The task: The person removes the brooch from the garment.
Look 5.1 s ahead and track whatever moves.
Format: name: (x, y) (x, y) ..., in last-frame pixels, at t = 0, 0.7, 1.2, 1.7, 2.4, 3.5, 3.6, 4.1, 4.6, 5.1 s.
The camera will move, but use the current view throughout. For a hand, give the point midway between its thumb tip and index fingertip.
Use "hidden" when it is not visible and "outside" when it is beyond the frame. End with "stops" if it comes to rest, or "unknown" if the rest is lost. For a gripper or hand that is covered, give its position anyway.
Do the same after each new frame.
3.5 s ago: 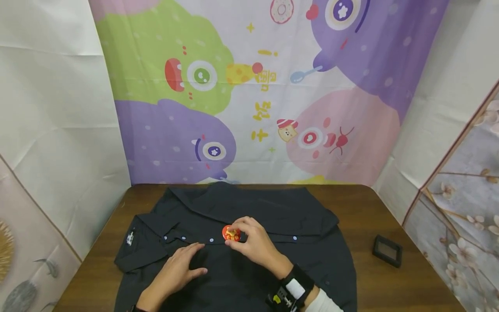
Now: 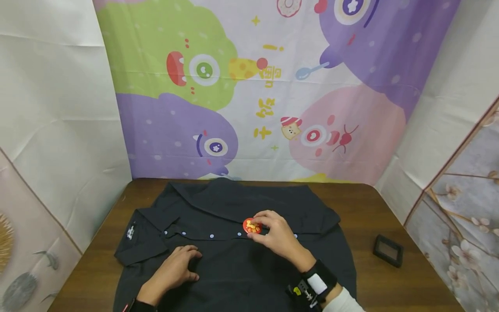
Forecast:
round red and yellow brooch: (252, 226) (258, 224) (263, 224) (269, 222) (280, 219) (294, 214) (294, 212) (300, 210) (308, 210) (318, 211)
left hand: (200, 263) (201, 264) (201, 264) (203, 259) (206, 251) stops
right hand: (247, 226) (252, 223) (256, 224) (262, 222) (273, 219) (286, 213) (287, 212) (292, 209) (300, 210) (309, 209)

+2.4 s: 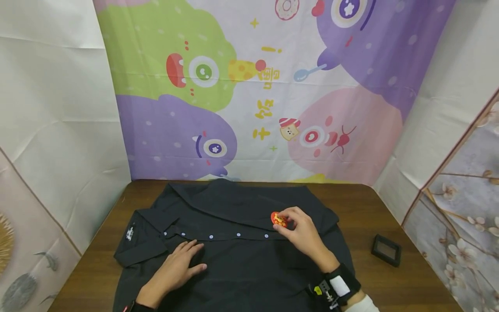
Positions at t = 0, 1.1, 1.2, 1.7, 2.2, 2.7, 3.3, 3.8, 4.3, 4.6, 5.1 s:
round red and yellow brooch: (279, 219) (292, 214) (293, 212) (299, 210) (307, 210) (316, 211) (326, 212) (335, 213) (346, 213) (352, 215) (365, 219)
right hand: (272, 219) (284, 213) (286, 212) (291, 209) (298, 210) (307, 209) (317, 211) (326, 211) (337, 212) (343, 213) (354, 216)

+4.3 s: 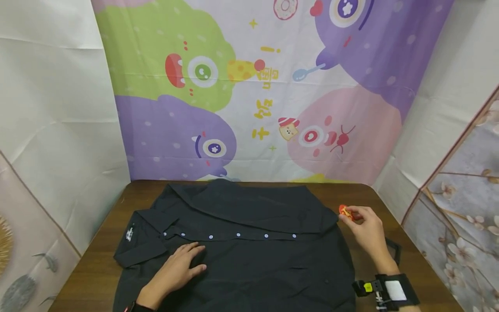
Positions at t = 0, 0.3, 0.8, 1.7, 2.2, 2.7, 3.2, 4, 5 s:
round red and yellow brooch: (345, 212) (351, 214) (364, 219) (380, 227) (384, 233) (385, 236) (385, 239) (386, 245) (384, 248)
right hand: (337, 211) (342, 212) (353, 215) (368, 223) (373, 229) (374, 231) (375, 235) (376, 239) (374, 243)

